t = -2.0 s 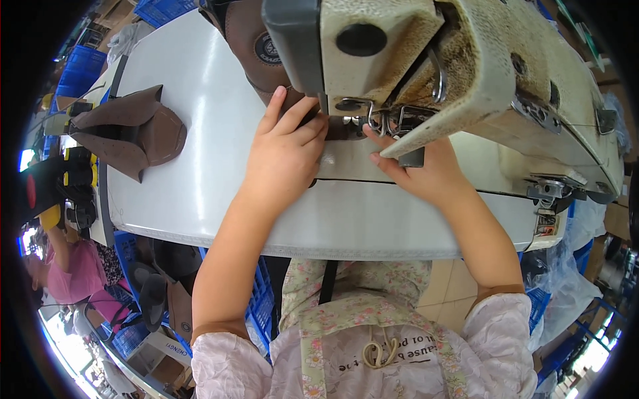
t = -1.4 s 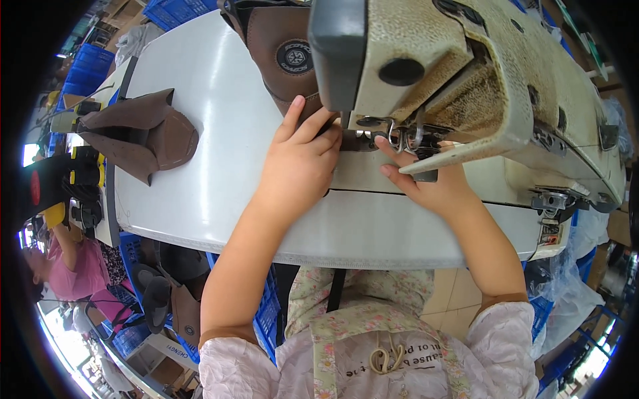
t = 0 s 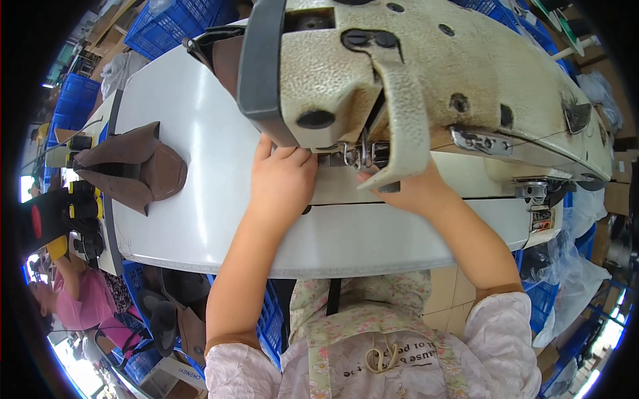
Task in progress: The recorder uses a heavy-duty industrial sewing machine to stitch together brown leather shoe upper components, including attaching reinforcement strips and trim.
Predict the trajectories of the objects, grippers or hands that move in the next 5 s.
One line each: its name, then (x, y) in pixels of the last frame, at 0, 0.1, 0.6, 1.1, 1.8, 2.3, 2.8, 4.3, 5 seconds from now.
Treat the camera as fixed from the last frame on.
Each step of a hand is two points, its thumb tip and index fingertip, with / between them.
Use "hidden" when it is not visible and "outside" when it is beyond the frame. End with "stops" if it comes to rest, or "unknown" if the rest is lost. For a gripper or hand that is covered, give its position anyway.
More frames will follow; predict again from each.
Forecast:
brown boot upper with round logo and dark toe trim: (228, 65) (224, 62) (218, 61) (219, 60) (207, 64) (207, 57) hidden (246, 149) (258, 142)
orange thread snips: (541, 219) (541, 219) (541, 219) (541, 219) (541, 219) (541, 219) (538, 218) (340, 241) (365, 247)
left hand: (308, 165)/(310, 160) (307, 166)/(309, 160) (307, 167)/(311, 158) (307, 167)/(310, 157) (296, 166)/(305, 146) (293, 164)/(300, 151) (271, 160)/(283, 142) (315, 179)/(305, 146) (324, 184)/(313, 149)
right hand: (371, 183)/(374, 171) (368, 182)/(370, 171) (370, 182)/(379, 170) (363, 183)/(385, 172) (523, 244)/(525, 227) (603, 151)/(592, 151) (547, 225)/(547, 221) (320, 246)/(327, 190) (328, 229)/(344, 200)

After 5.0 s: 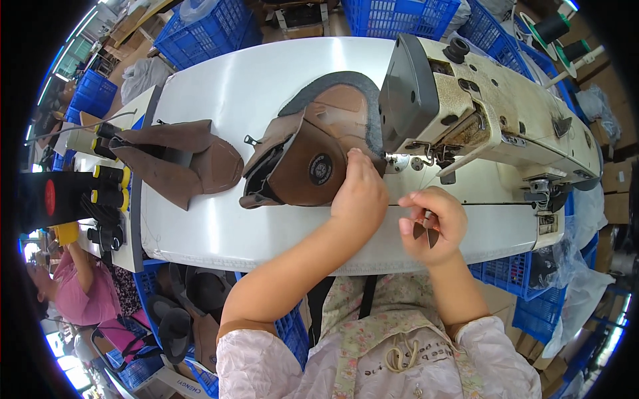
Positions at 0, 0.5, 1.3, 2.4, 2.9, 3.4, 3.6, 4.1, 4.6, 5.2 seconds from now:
brown boot upper with round logo and dark toe trim: (315, 150) (309, 147) (261, 155) (175, 114) (153, 208) (153, 228) (155, 232) (154, 235) (160, 234) (154, 270)
orange thread snips: (425, 229) (426, 232) (352, 193) (364, 253) (308, 271) (277, 302) (257, 292) (266, 318) (256, 308) (310, 324)
left hand: (373, 190)/(363, 160) (365, 186)/(357, 155) (322, 188)/(312, 158) (80, 159)/(84, 136) (93, 256)/(91, 234) (110, 262)/(118, 240) (117, 262)/(128, 242) (126, 264)/(129, 245) (129, 264)/(136, 243) (115, 310)/(117, 289)
right hand: (395, 217)/(415, 189) (400, 224)/(409, 194) (350, 166)/(334, 180) (373, 267)/(346, 236) (321, 289)/(292, 259) (290, 313)/(255, 288) (275, 311)/(239, 280) (287, 341)/(243, 296) (286, 341)/(236, 289) (313, 341)/(280, 294)

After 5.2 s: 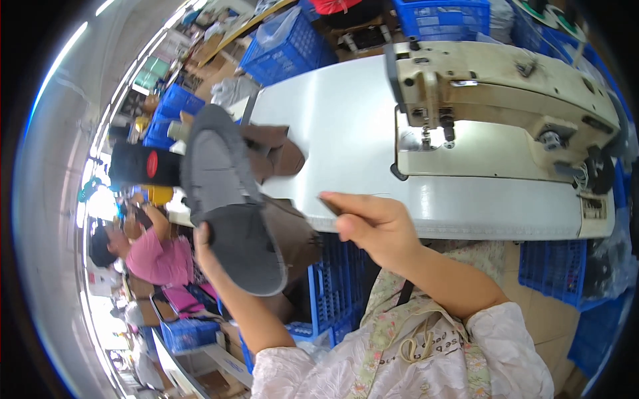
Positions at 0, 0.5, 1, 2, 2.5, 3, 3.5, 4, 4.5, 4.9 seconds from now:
brown boot upper with round logo and dark toe trim: (240, 209) (240, 294) hidden hidden hidden hidden hidden hidden hidden hidden
brown leather boot upper: (272, 152) (272, 152) (259, 145) (268, 148) (270, 154) (273, 162) (331, 184) (305, 182) (328, 187) (361, 198)
orange thread snips: (330, 206) (348, 234) (399, 227) (595, 214) stops
black curved reinforcement strip: hidden hidden hidden (600, 177) (604, 181) (628, 221) (530, 210) (397, 241) (477, 219) (499, 205)
left hand: (198, 229)/(204, 218) (269, 284)/(263, 276) (265, 172)/(269, 147) (283, 167)/(280, 157) (288, 177)/(285, 166) (300, 183)/(293, 176) (371, 212)/(365, 194) (331, 204)/(319, 185) (360, 212)/(353, 194) (411, 223)/(411, 215)
right hand: (332, 228)/(320, 196) (359, 245)/(347, 224) (392, 238)/(385, 216) (610, 170)/(617, 167) (611, 166)/(611, 163) unknown

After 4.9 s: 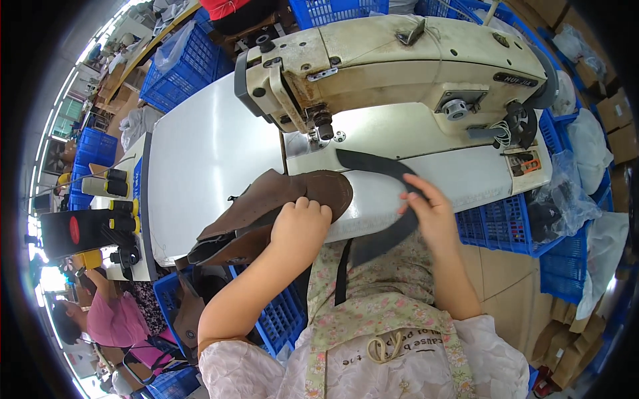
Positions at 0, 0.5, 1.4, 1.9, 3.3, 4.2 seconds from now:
brown leather boot upper: (270, 211) (283, 214) (284, 215) (281, 207) (283, 214) (274, 224)
black curved reinforcement strip: (411, 185) (375, 182) (353, 183) (357, 184) (357, 184) (345, 165)
black curved reinforcement strip: (529, 124) (529, 124) (529, 124) (516, 124) (533, 140) (539, 141)
left hand: (319, 228)/(315, 221) (337, 234)/(337, 230) (318, 238)/(324, 194) (312, 242)/(321, 197) (319, 245)/(326, 198) (341, 237)/(340, 204)
right hand: (411, 194)/(407, 176) (368, 206)/(366, 187) (397, 204)/(394, 184) (514, 110)/(522, 108) (539, 122)/(535, 111) (347, 197)/(344, 182)

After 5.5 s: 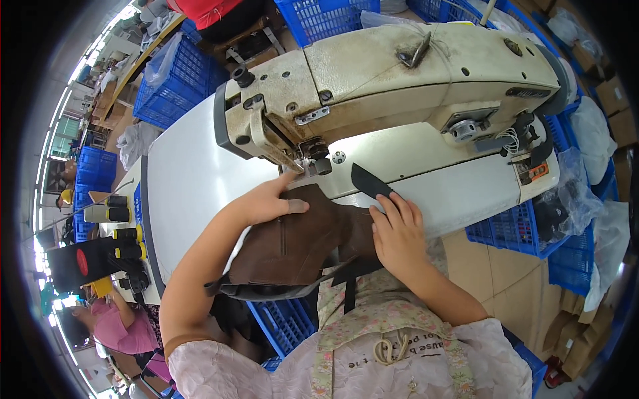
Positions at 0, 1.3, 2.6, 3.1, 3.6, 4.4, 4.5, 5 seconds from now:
brown leather boot upper: (298, 242) (287, 249) (290, 230) (293, 226) (295, 212) (279, 221) (280, 221) (287, 226)
black curved reinforcement strip: (379, 192) (340, 210) (393, 193) (424, 243) (295, 247) (324, 282) (324, 282) (335, 289)
left hand: (305, 208)/(294, 168) (286, 256)/(287, 203) (306, 231)/(319, 201) (317, 217)/(328, 187) (335, 212)/(322, 186) (310, 228)/(315, 193) (310, 228)/(316, 193) (309, 238)/(318, 203)
right hand: (374, 228)/(373, 209) (332, 243)/(325, 223) (394, 213)/(390, 192) (425, 209)/(417, 189) (329, 273)/(310, 242) (338, 219)/(334, 199) (339, 219)/(333, 198) (346, 220)/(338, 200)

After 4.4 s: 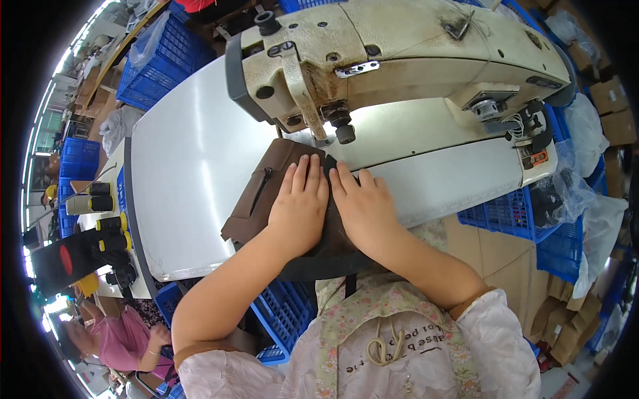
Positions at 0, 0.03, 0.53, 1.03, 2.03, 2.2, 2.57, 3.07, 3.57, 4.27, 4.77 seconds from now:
brown leather boot upper: (280, 199) (281, 200) (289, 205) (289, 206) (291, 199) (291, 200) (293, 190) (292, 188) (291, 188) (291, 194) (296, 191)
black curved reinforcement strip: (329, 265) (330, 265) (344, 270) (342, 275) (342, 255) (341, 254) (348, 237) (349, 231) stops
left hand: (314, 207)/(320, 169) (313, 207)/(320, 169) (313, 217)/(323, 179) (310, 222)/(324, 179) (307, 208)/(324, 161) (308, 206)/(325, 160) (313, 197)/(322, 155) (311, 193)/(322, 146) (311, 185)/(320, 146) (309, 195)/(320, 158) (302, 190)/(316, 158)
right hand: (345, 197)/(340, 175) (346, 197)/(340, 174) (354, 198)/(345, 177) (358, 204)/(346, 181) (355, 179)/(343, 163) (346, 173)/(346, 171) (349, 163)/(344, 157) (352, 157)/(341, 152) (349, 163)/(348, 148) (342, 158)/(343, 151) (340, 154)/(342, 153)

